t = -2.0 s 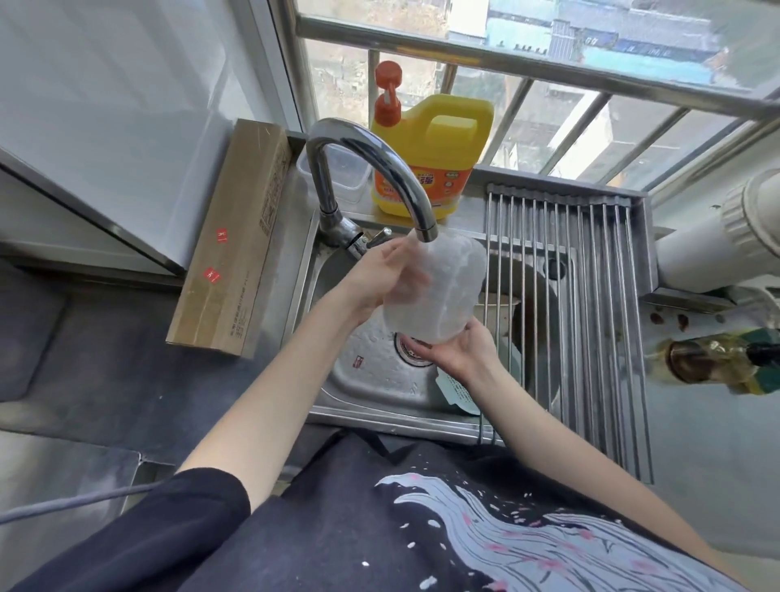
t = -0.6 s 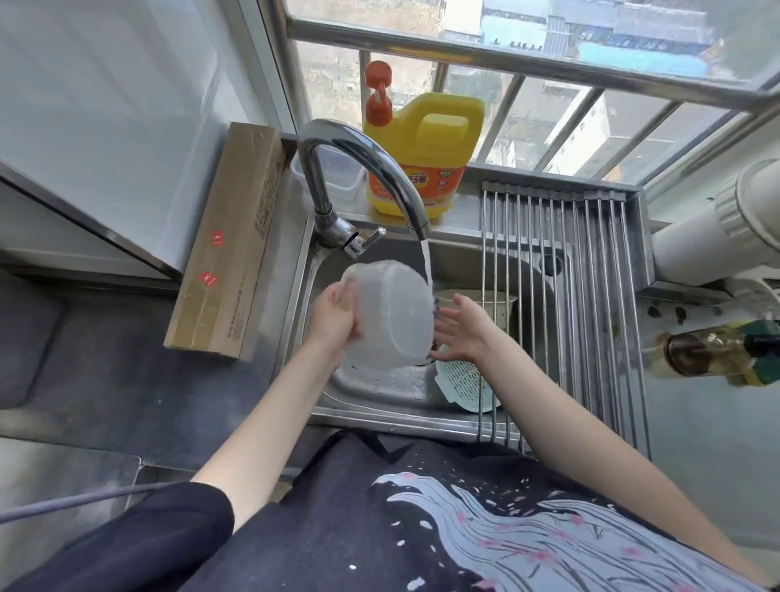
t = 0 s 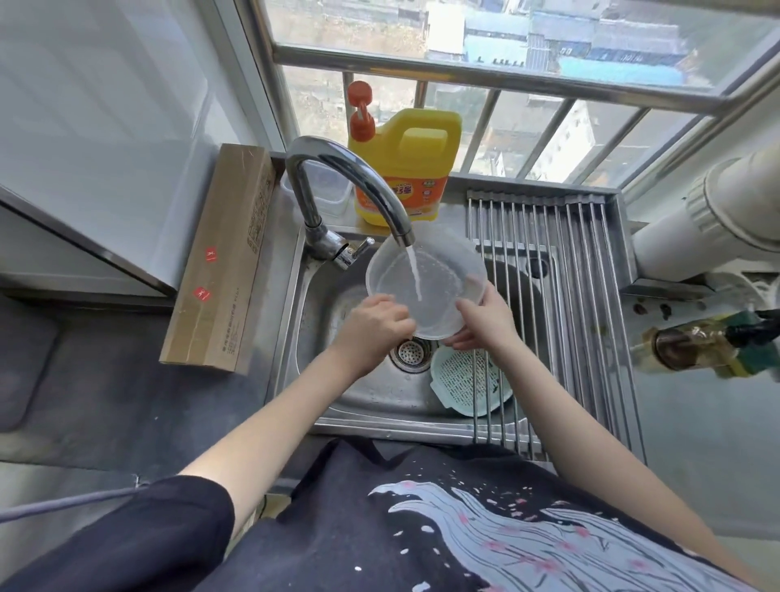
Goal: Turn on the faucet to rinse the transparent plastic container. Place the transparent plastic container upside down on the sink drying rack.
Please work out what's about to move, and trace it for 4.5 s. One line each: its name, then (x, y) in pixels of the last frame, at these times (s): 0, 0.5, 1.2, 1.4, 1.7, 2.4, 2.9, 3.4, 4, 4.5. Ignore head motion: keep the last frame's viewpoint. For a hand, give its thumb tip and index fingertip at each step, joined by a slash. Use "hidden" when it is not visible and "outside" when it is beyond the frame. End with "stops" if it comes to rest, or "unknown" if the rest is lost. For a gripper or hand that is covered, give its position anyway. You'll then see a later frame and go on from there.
transparent plastic container: (427, 280) (423, 309) (406, 324) (415, 308) (422, 313) (422, 315) (385, 353) (405, 363) (439, 358) (526, 268)
left hand: (394, 335)/(401, 336) (405, 335)/(399, 341) (359, 344)/(355, 342) (373, 317)/(368, 334) (390, 285)/(381, 307) (376, 323)/(377, 330) unknown
right hand: (463, 305)/(460, 285) (464, 320)/(481, 281) (455, 310)/(461, 297) (468, 307)/(464, 295) (471, 309)/(466, 316) (471, 303)/(471, 285) (400, 368)/(415, 289) (432, 343)/(436, 369) (474, 331)/(469, 353) (563, 231)/(562, 245)

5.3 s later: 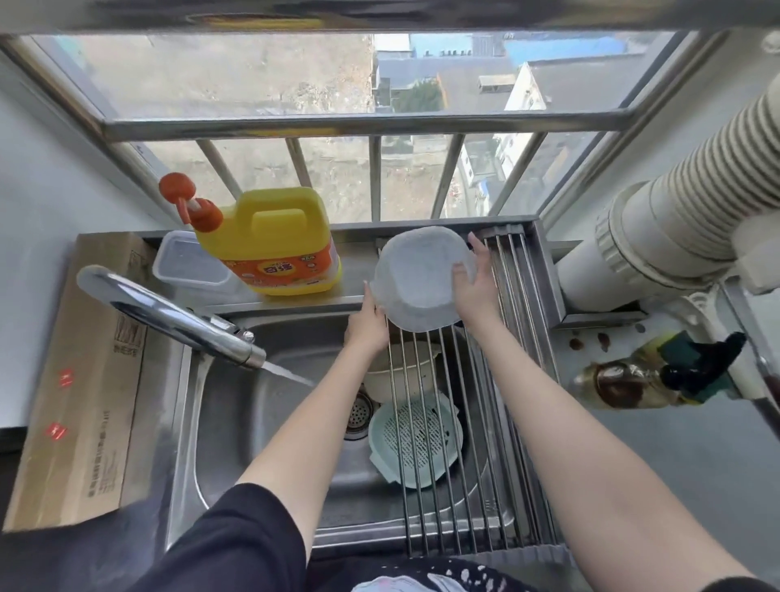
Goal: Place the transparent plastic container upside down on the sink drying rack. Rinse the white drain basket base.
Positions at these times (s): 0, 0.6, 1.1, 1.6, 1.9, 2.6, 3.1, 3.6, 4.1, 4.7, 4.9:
transparent plastic container: (423, 278) (441, 271) stops
cream-white drain basket base: (400, 370) (400, 370) (400, 370) (367, 369) (324, 378) (315, 386) (316, 391) (346, 402) (324, 424) (300, 401) (282, 398)
left hand: (380, 304)/(365, 279) (383, 299)/(373, 266) (374, 387)/(374, 363) (341, 362)/(339, 370) (289, 371)/(294, 383) (263, 446)/(234, 416) (281, 418)/(277, 405) (316, 432)/(317, 441) (275, 420)/(274, 417) (263, 412)/(249, 396) (254, 412)/(236, 396)
right hand: (459, 262)/(470, 235) (417, 279)/(425, 250) (417, 331)/(414, 306) (424, 359)/(420, 335) (397, 366)/(391, 345) (356, 393)/(359, 395) (349, 387)/(350, 358) (361, 362)/(374, 366) (369, 402)/(384, 428) (344, 392)/(347, 395) (326, 391)/(327, 399)

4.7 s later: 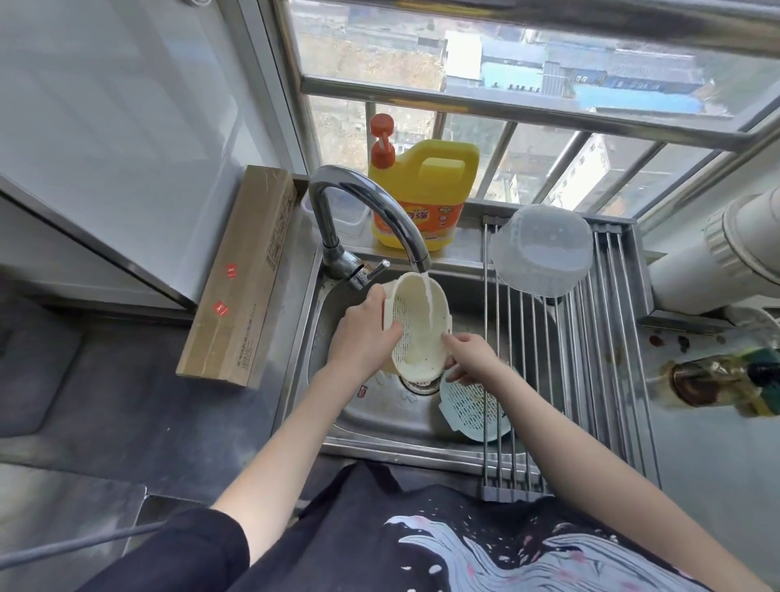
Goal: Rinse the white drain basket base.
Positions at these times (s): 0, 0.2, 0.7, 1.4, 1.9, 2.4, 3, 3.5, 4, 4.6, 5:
cream-white drain basket base: (414, 328) (401, 321) (393, 330) (416, 339) (426, 312) (447, 309) (462, 312) (429, 336) (419, 346) (431, 380) (426, 337)
left hand: (398, 321)/(388, 307) (394, 317)/(381, 302) (384, 335)/(378, 318) (379, 349)/(371, 343) (386, 337)/(386, 318) (397, 328)/(394, 308) (434, 329)/(431, 320) (389, 324)/(388, 332) (393, 320)/(391, 329) (392, 366)/(392, 365) (390, 320)/(394, 332)
right hand: (446, 332)/(442, 340) (430, 329)/(425, 339) (422, 330)/(422, 340) (461, 323)/(471, 343) (468, 311)/(477, 324) (492, 300)/(501, 321) (483, 290)/(499, 313) (475, 319)/(481, 346) (441, 356)/(436, 334) (429, 340)/(417, 346) (448, 335)/(439, 329)

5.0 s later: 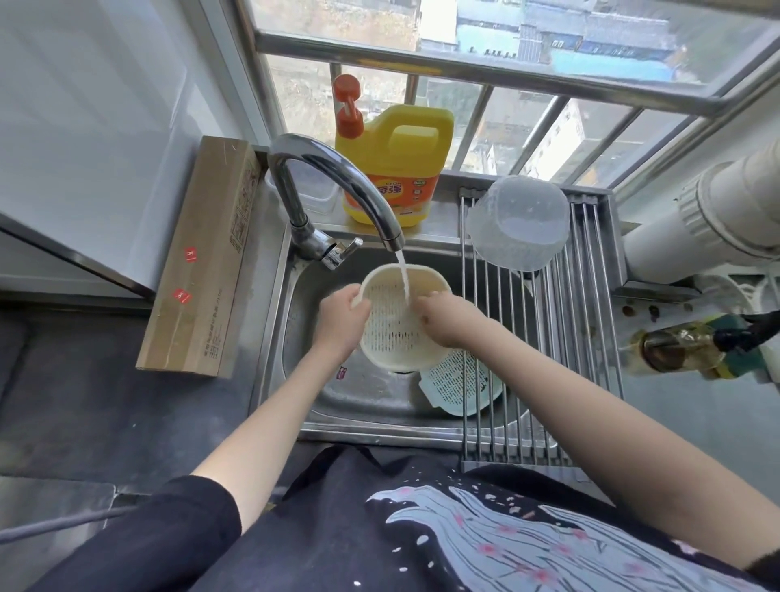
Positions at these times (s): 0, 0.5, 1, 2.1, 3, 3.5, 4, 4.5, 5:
cream-white drain basket base: (403, 317) (419, 284) (424, 268) (389, 319) (428, 269) (430, 318) (377, 313) (389, 296) (391, 304)
left hand: (366, 302)/(370, 313) (377, 275)/(372, 279) (372, 269)/(365, 290) (368, 284)/(367, 290) (385, 279)/(382, 291) (373, 318)/(375, 324) (341, 289)/(336, 301) (334, 321)/(333, 315) (345, 308)/(353, 306)
right hand: (425, 314)/(417, 308) (458, 287)/(472, 276) (479, 266)/(481, 273) (429, 337)/(426, 337) (480, 251)/(483, 253) (479, 284)/(472, 293) (424, 323)/(426, 329) (440, 328)/(451, 329) (455, 320)/(447, 323)

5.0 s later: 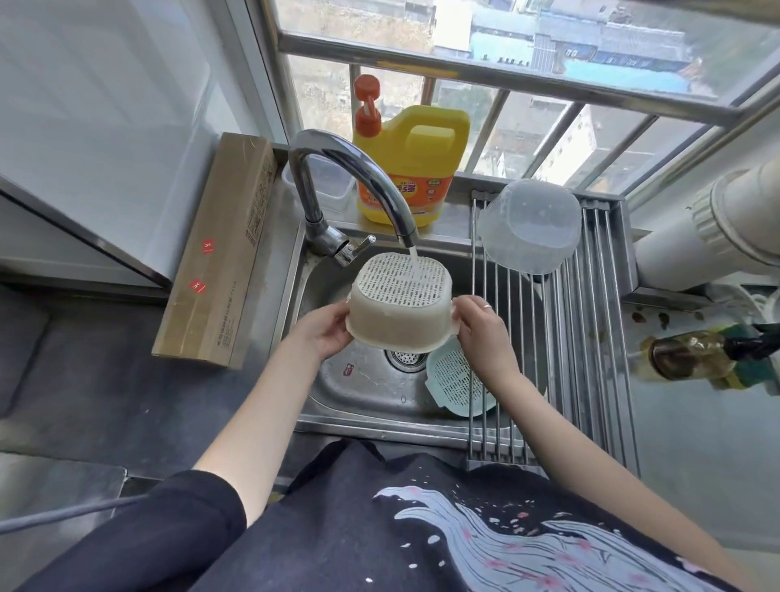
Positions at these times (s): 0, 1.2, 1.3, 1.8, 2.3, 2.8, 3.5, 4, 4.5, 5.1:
cream-white drain basket base: (401, 302) (418, 291) (414, 294) (407, 294) (408, 289) (412, 297) (406, 300) (411, 295) (402, 296) (409, 318)
left hand: (355, 304)/(364, 302) (402, 270)/(406, 263) (397, 264)/(401, 263) (387, 242)/(397, 248) (404, 286)/(411, 283) (375, 230)/(410, 263) (372, 266)/(385, 274) (361, 279)/(395, 298) (385, 295)/(368, 300) (363, 278)/(376, 292)
right hand: (464, 320)/(456, 322) (429, 297)/(408, 311) (420, 303)/(403, 318) (410, 314)/(396, 317) (430, 297)/(398, 322) (416, 306)/(400, 322) (441, 298)/(412, 332) (429, 313)/(447, 298) (423, 332)/(441, 293) (431, 334)/(428, 330)

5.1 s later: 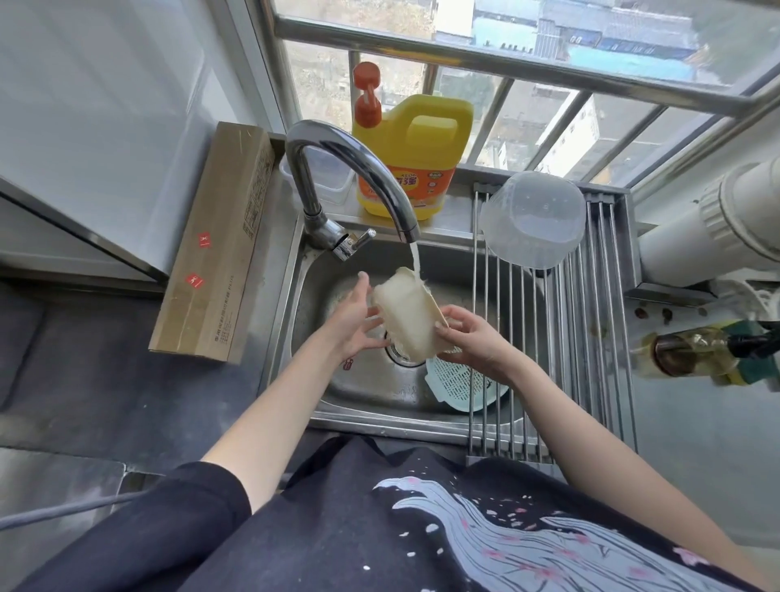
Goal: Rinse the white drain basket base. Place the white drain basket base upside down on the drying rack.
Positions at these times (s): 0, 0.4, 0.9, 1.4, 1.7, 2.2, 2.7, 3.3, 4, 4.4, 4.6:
cream-white drain basket base: (409, 314) (412, 323) (412, 311) (404, 301) (409, 295) (383, 311) (409, 354) (407, 341) (398, 367) (521, 332) (544, 307)
left hand: (363, 273)/(376, 287) (372, 286)/(387, 305) (370, 290)/(387, 299) (361, 301)/(371, 307) (370, 292)/(385, 293) (388, 326)/(405, 311) (377, 400)/(383, 404) (357, 310)/(381, 313) (354, 308)/(371, 331) (493, 320)/(478, 303) (518, 307)/(502, 274)
right hand: (431, 330)/(429, 326) (459, 302)/(429, 321) (460, 302)/(423, 308) (448, 305)/(418, 307) (437, 319)/(421, 330) (448, 325)/(434, 346) (438, 382)/(428, 374) (452, 356)/(455, 316) (435, 359)/(441, 348) (557, 321)/(550, 323) (584, 299)/(568, 300)

